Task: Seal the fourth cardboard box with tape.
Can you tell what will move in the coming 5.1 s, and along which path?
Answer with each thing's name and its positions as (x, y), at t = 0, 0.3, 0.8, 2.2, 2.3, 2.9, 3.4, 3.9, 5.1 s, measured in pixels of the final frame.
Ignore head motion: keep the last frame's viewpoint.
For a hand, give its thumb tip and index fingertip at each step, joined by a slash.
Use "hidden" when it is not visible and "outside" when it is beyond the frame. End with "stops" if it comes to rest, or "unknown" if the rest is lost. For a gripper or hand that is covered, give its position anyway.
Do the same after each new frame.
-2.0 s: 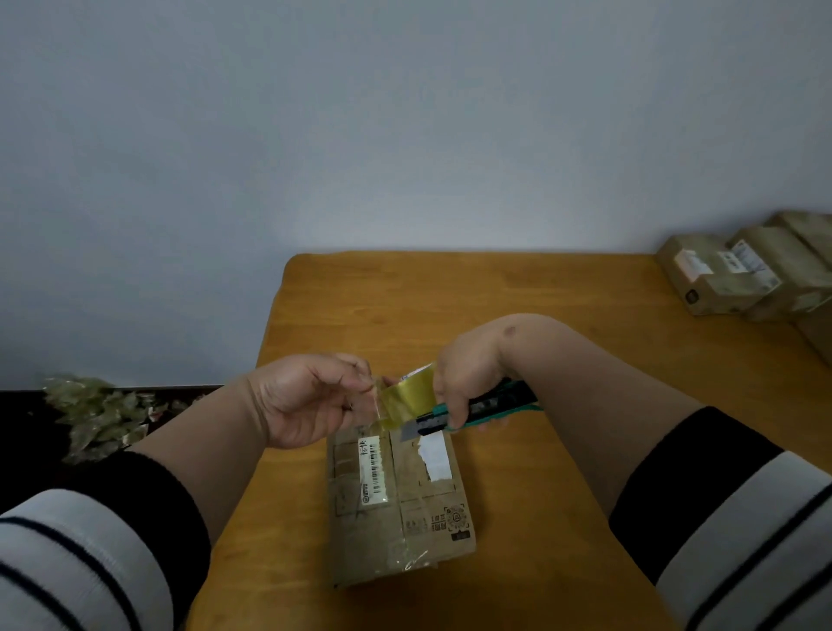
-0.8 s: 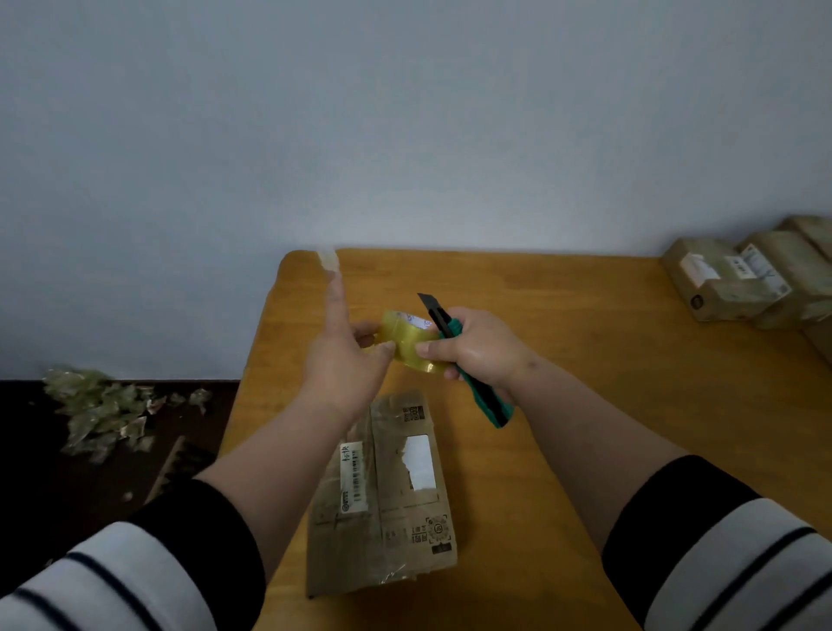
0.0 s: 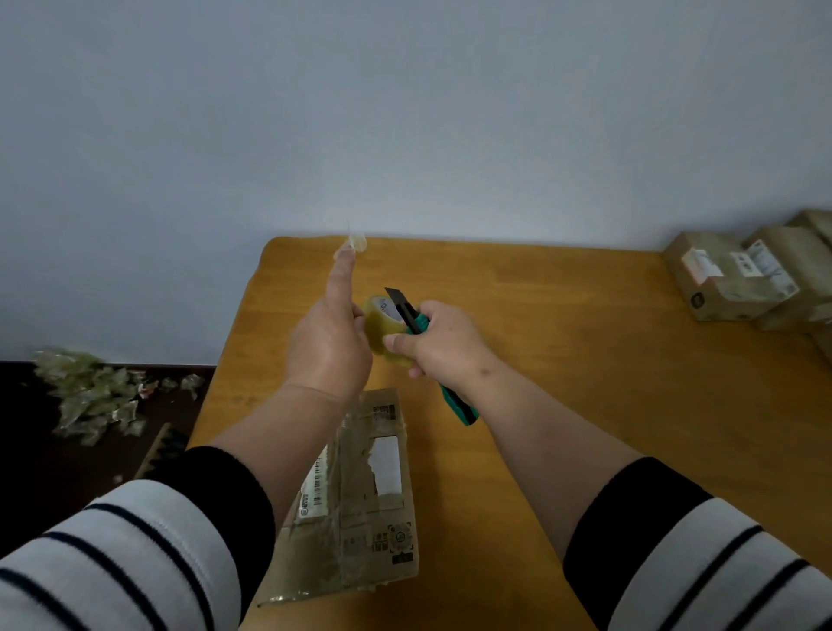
roll of yellowish clear tape: (387, 327) (371, 323) (399, 343) hidden hidden (417, 361) stops
green utility knife: (433, 358) (409, 342) (393, 343) (399, 396) stops
cut strip of clear tape: (352, 243) (346, 244) (280, 307) (343, 373) (345, 375) (349, 403) stops
left hand: (353, 314)/(335, 242) (343, 318)/(330, 249) (304, 330)/(277, 301) (326, 386)/(327, 377) (324, 392)/(327, 381) (325, 411)/(320, 400) (331, 401)/(324, 396) (329, 402)/(322, 398) (322, 404)/(317, 398)
right hand: (381, 334)/(397, 328) (365, 333)/(381, 327) (388, 364)/(400, 348) (359, 365)/(365, 362) (363, 365)/(366, 364) (370, 390)/(376, 392) (388, 390)/(389, 391) (382, 389)/(385, 392) (383, 398)/(387, 404)

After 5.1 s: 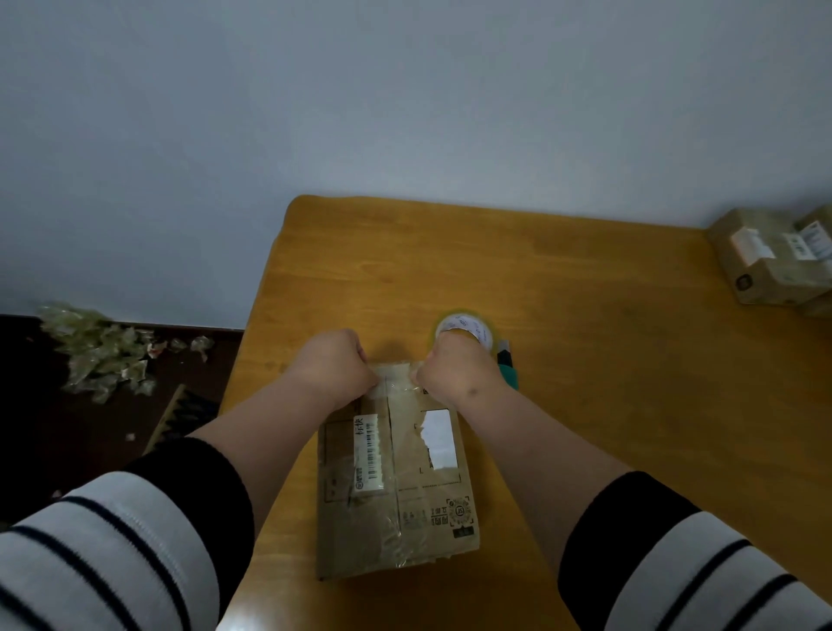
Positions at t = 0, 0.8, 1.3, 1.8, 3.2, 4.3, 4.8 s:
cardboard box with barcode and torn white label: (397, 470) (397, 470) (397, 470) (395, 477) (396, 489) (350, 486) (364, 471)
left hand: (368, 376)/(362, 369) (364, 373)/(352, 359) (348, 365)/(360, 356) (371, 412)/(365, 380) (358, 370)/(350, 386) (380, 410)/(366, 362) (394, 386)/(384, 357)
right hand: (427, 372)/(434, 378) (414, 356)/(439, 355) (423, 375)/(428, 360) (397, 397)/(411, 371) (409, 360)/(421, 384) (437, 401)/(437, 402) (478, 378)/(476, 377)

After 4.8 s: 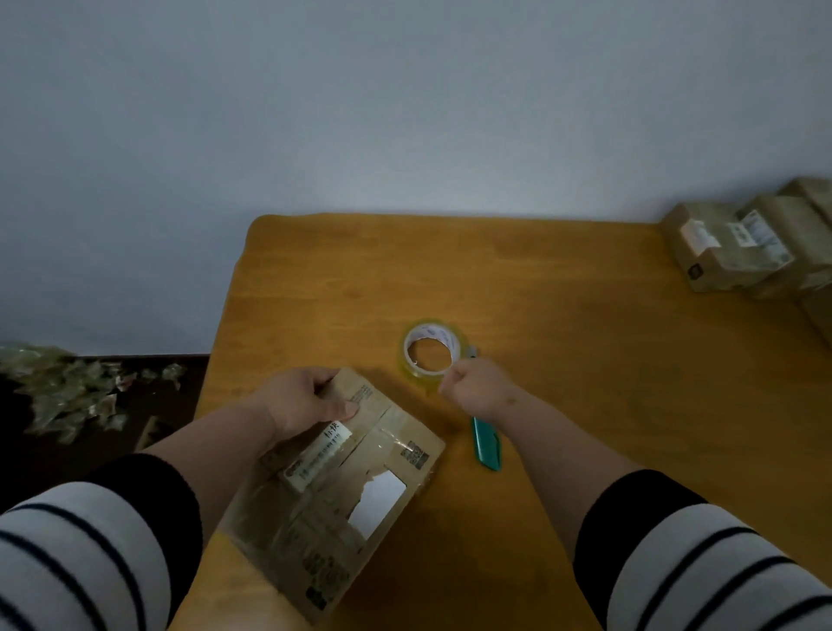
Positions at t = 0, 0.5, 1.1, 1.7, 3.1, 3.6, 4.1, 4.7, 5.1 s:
cardboard box with barcode and torn white label: (335, 492) (343, 469) stops
roll of yellowish clear tape: (432, 351) (429, 345) (400, 324) (408, 362) (428, 381) (431, 392) (458, 400) (479, 445) (474, 474)
left hand: (361, 403)/(351, 374) (357, 345)/(358, 329) (395, 328)/(382, 278) (399, 355)/(401, 321) (322, 341)/(332, 341) (328, 386)/(325, 384) (289, 420)/(290, 416) (311, 362)/(302, 368) (345, 344)/(342, 350)
right hand: (446, 387)/(444, 385) (436, 374)/(426, 371) (407, 338)/(400, 334) (401, 344)/(397, 360) (424, 349)/(423, 351) (404, 358)/(435, 365) (411, 364)/(450, 375) (460, 414)/(468, 427) (465, 425)/(459, 447)

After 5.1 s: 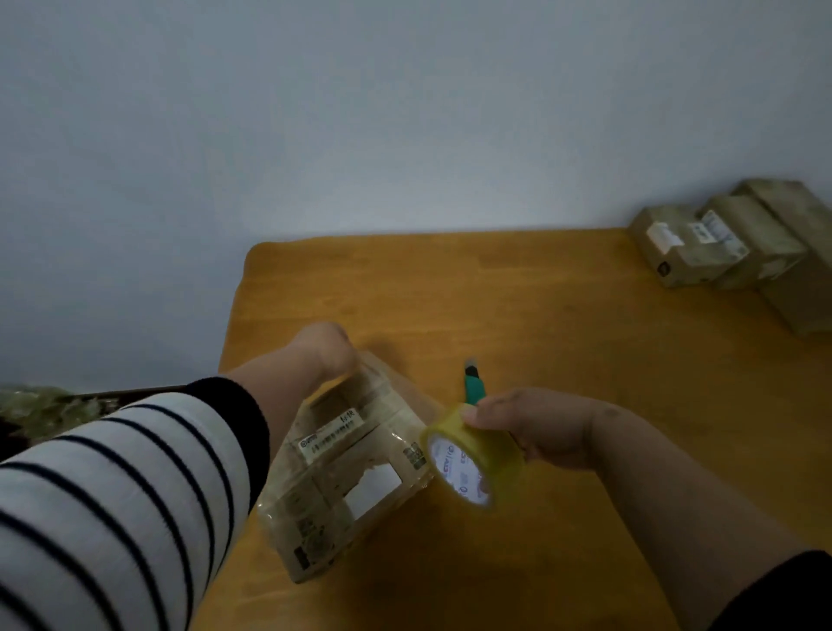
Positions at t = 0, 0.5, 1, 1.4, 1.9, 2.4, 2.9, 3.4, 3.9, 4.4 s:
cardboard box with barcode and torn white label: (346, 466) (346, 466) (344, 476) (351, 479) (349, 488) (356, 495) (346, 499) (345, 506) (358, 514) (344, 510)
roll of yellowish clear tape: (473, 458) (450, 450) (451, 453) (448, 455) (458, 467) (493, 534) (482, 528) (486, 522) stops
left hand: (347, 353)/(344, 359) (356, 361)/(353, 365) (365, 369)/(356, 362) (378, 376)/(382, 362) (374, 386)/(372, 350) (393, 400)/(371, 353) (430, 449)/(436, 398) (458, 489)/(462, 454) (437, 438)/(414, 383) (461, 482)/(452, 472)
right hand: (461, 414)/(458, 437) (438, 419)/(437, 433) (435, 420)/(435, 436) (426, 421)/(429, 440) (460, 444)/(452, 454) (469, 492)/(477, 491) (459, 491)/(469, 493) (464, 492)/(471, 494) (467, 494)/(471, 493) (461, 489)/(473, 494)

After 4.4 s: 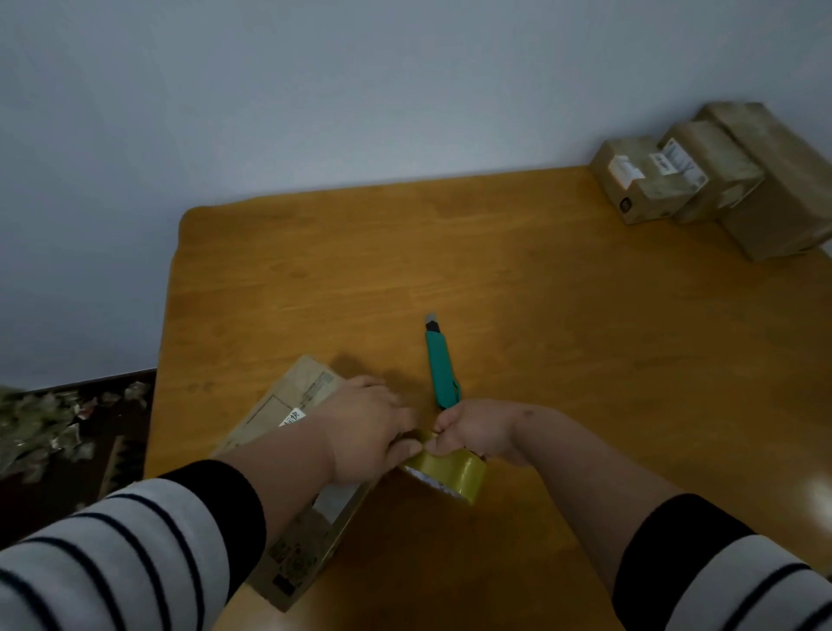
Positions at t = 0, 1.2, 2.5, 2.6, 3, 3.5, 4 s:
cardboard box with barcode and torn white label: (302, 479) (255, 375) stops
roll of yellowish clear tape: (446, 468) (368, 451) (361, 475) stops
green utility knife: (441, 363) (441, 363) (441, 363) (441, 363) (435, 355) (423, 362) (393, 408)
left hand: (420, 438)/(413, 429) (348, 378)/(310, 314) (354, 433)/(343, 423) (355, 434)/(345, 420) (352, 436)/(339, 428) stops
right hand: (420, 445)/(434, 448) (368, 457)/(377, 461) (368, 433)/(375, 442) (405, 395)/(412, 400) (434, 384)/(450, 365) (398, 362)/(400, 351) (390, 411)/(400, 398)

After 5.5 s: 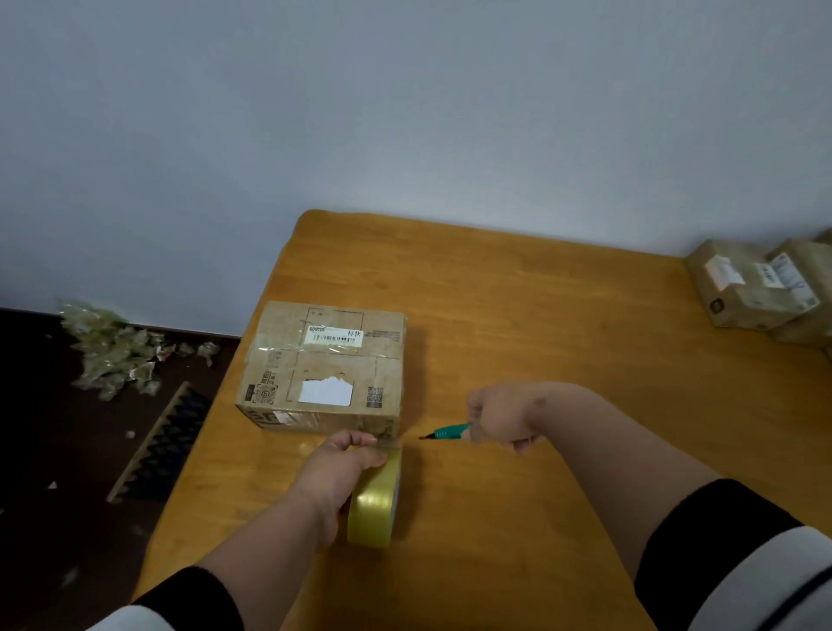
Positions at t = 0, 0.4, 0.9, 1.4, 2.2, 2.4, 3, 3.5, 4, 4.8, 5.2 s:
cardboard box with barcode and torn white label: (325, 366) (325, 366) (325, 366) (335, 355) (335, 358) (332, 356) (332, 356) (332, 356) (332, 356) (330, 352) (343, 351)
roll of yellowish clear tape: (376, 498) (370, 515) (351, 527) (341, 524) (335, 519) (339, 507) (339, 491) (339, 494) (365, 520) (374, 500) (374, 500)
green utility knife: (463, 431) (464, 445) (486, 452) (507, 459) stops
left hand: (385, 461)/(379, 447) (375, 452)/(375, 461) (369, 453)/(363, 467) (357, 454)/(354, 465) (353, 449)/(352, 460) (348, 436)/(348, 453) (329, 423)/(334, 437) (326, 429)/(335, 400) (311, 451)/(323, 461) (276, 354)/(260, 320) (286, 335)/(289, 328)
right hand: (465, 432)/(476, 429) (478, 469)/(472, 445) (367, 415)/(377, 358) (356, 409)/(373, 381) (403, 403)/(376, 358) (397, 400)/(393, 350) (347, 435)/(346, 434) (343, 434)/(338, 438) (358, 474)/(352, 464) (368, 348)/(370, 334) (382, 355)/(410, 340)

